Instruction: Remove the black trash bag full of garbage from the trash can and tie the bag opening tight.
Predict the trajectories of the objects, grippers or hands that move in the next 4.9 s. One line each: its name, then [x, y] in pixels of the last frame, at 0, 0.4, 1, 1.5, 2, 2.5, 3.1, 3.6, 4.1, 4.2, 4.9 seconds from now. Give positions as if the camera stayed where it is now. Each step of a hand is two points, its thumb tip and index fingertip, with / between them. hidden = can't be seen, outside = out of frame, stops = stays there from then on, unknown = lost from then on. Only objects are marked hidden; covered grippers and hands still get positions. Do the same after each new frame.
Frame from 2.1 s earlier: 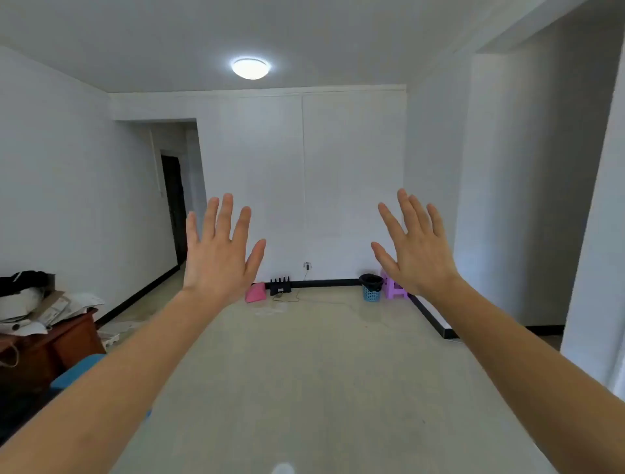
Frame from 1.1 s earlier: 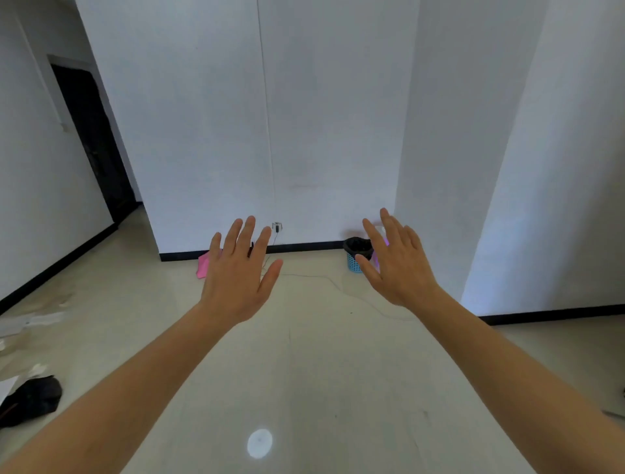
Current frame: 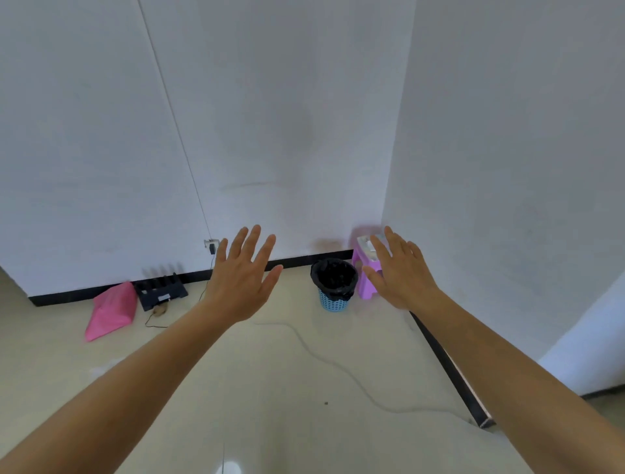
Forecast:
black trash bag with garbage: [334, 278] [334, 278] [334, 278] [334, 278] [333, 274] [329, 269] [332, 269] [332, 261] [339, 273] [336, 272] [324, 266]
blue plastic mesh trash can: [334, 298] [334, 298] hidden hidden hidden [324, 288] [328, 283] [324, 274] [338, 283] [333, 281] [319, 275]
left hand: [279, 266]/[270, 236] [294, 201]/[290, 187] [342, 194]/[340, 189] [325, 242]/[322, 241] [306, 265]/[308, 274] [313, 254]/[314, 254] [315, 247]/[315, 247] [319, 238]/[318, 236] [321, 255]/[321, 256] [321, 252]/[321, 253] [315, 238]/[315, 239]
right hand: [367, 265]/[376, 233] [349, 215]/[356, 199] [369, 211]/[376, 205] [351, 258]/[362, 260] [343, 282]/[342, 283] [342, 276]/[343, 274] [356, 261]/[361, 258] [351, 242]/[354, 238] [359, 279]/[365, 274] [355, 276]/[359, 271] [350, 258]/[354, 259]

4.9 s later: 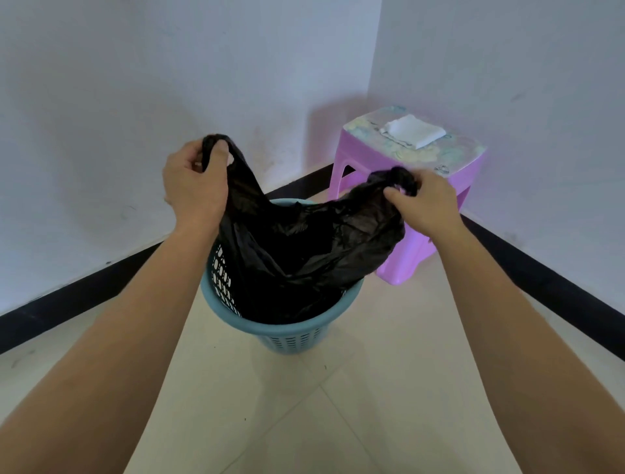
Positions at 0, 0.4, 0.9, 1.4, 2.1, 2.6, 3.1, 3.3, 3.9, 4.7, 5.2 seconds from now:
black trash bag with garbage: [298, 252] [291, 256] [286, 259] [287, 269] [279, 269] [287, 271] [283, 279] [288, 278] [287, 273] [286, 279] [290, 278]
left hand: [222, 138]/[227, 144] [214, 157]/[214, 176] [258, 216]/[202, 191] [203, 168]/[219, 187] [182, 154]/[196, 177] [250, 187]/[264, 192] [277, 208]/[291, 223] [276, 196]/[272, 226] [260, 200]/[275, 202] [261, 206]/[267, 204] [250, 196]/[264, 207]
right hand: [390, 189]/[399, 188] [389, 168]/[394, 180] [322, 220]/[333, 207] [335, 216]/[340, 214] [308, 251]/[319, 257] [320, 213]/[313, 223] [297, 243]/[310, 245] [303, 250]/[316, 243] [303, 210]/[301, 210] [298, 245]/[298, 251] [302, 206]/[292, 217]

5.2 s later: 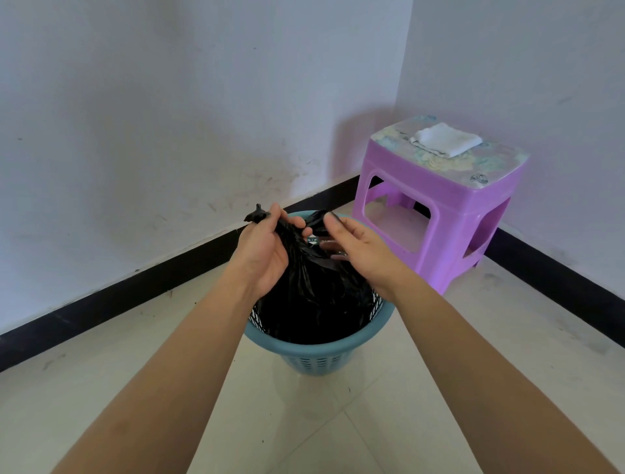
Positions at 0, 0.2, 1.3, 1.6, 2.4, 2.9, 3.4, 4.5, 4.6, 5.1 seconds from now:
black trash bag with garbage: [314, 291] [317, 281] [315, 301] [317, 302] [319, 279] [313, 286] [310, 292] [313, 296] [313, 296] [322, 298]
left hand: [276, 204]/[289, 216] [264, 194]/[299, 200] [303, 236]/[256, 243] [286, 283]/[280, 278] [285, 199]/[298, 214] [283, 230]/[299, 232] [287, 236]/[294, 242] [292, 232]/[306, 238] [285, 223]/[303, 230] [305, 237]/[321, 252]
right hand: [329, 215]/[318, 227] [356, 202]/[343, 209] [340, 242]/[372, 226] [353, 258]/[358, 252] [337, 208]/[334, 211] [328, 207]/[329, 209] [330, 241]/[335, 252] [307, 255]/[302, 256] [308, 248]/[307, 254] [335, 207]/[330, 220]

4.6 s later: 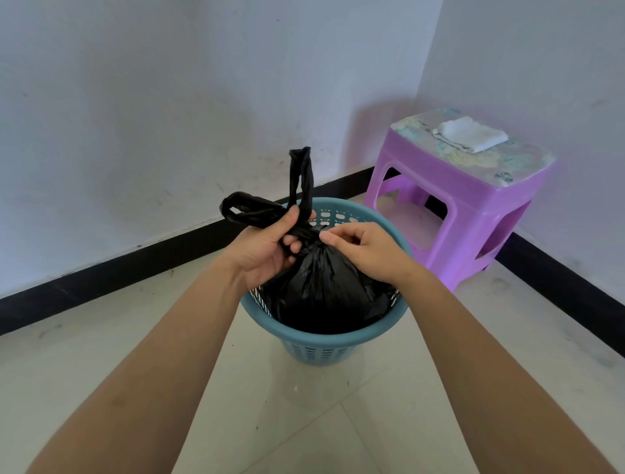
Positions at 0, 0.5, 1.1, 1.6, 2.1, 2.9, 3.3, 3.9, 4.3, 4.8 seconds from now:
left hand: [299, 207]/[317, 215] [319, 222]/[333, 240] [295, 209]/[305, 232] [311, 233]/[285, 229] [316, 243]/[306, 231] [299, 241]/[300, 234] [302, 242]/[309, 224] [310, 245]/[297, 233] [304, 216]/[311, 211] [276, 227]/[276, 227]
right hand: [320, 235]/[318, 241] [354, 193]/[345, 207] [350, 188]/[372, 201] [334, 239]/[342, 249] [346, 234]/[332, 211] [324, 260]/[322, 247] [323, 261]/[322, 245] [339, 243]/[331, 235] [335, 232]/[333, 230] [351, 238]/[346, 236]

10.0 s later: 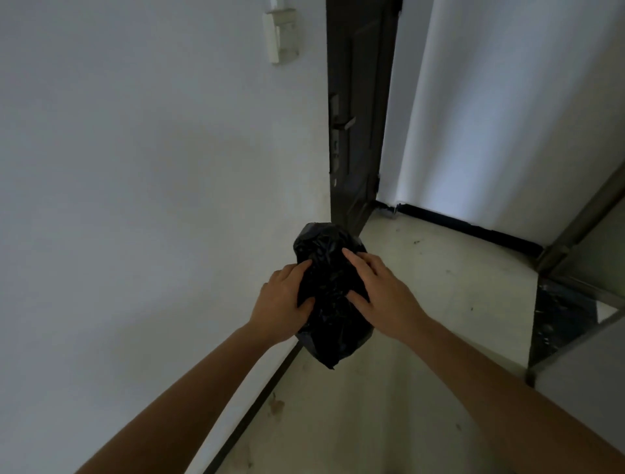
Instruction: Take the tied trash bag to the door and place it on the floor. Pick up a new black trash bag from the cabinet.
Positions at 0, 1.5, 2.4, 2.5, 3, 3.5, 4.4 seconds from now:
black trash bag with garbage: [332, 293] [326, 331] [326, 331] hidden hidden hidden hidden
left hand: [312, 297]/[306, 261] [323, 297]/[315, 290] outside unknown
right hand: [346, 290]/[347, 248] [345, 289]/[347, 276] [5, 350]/outside outside unknown

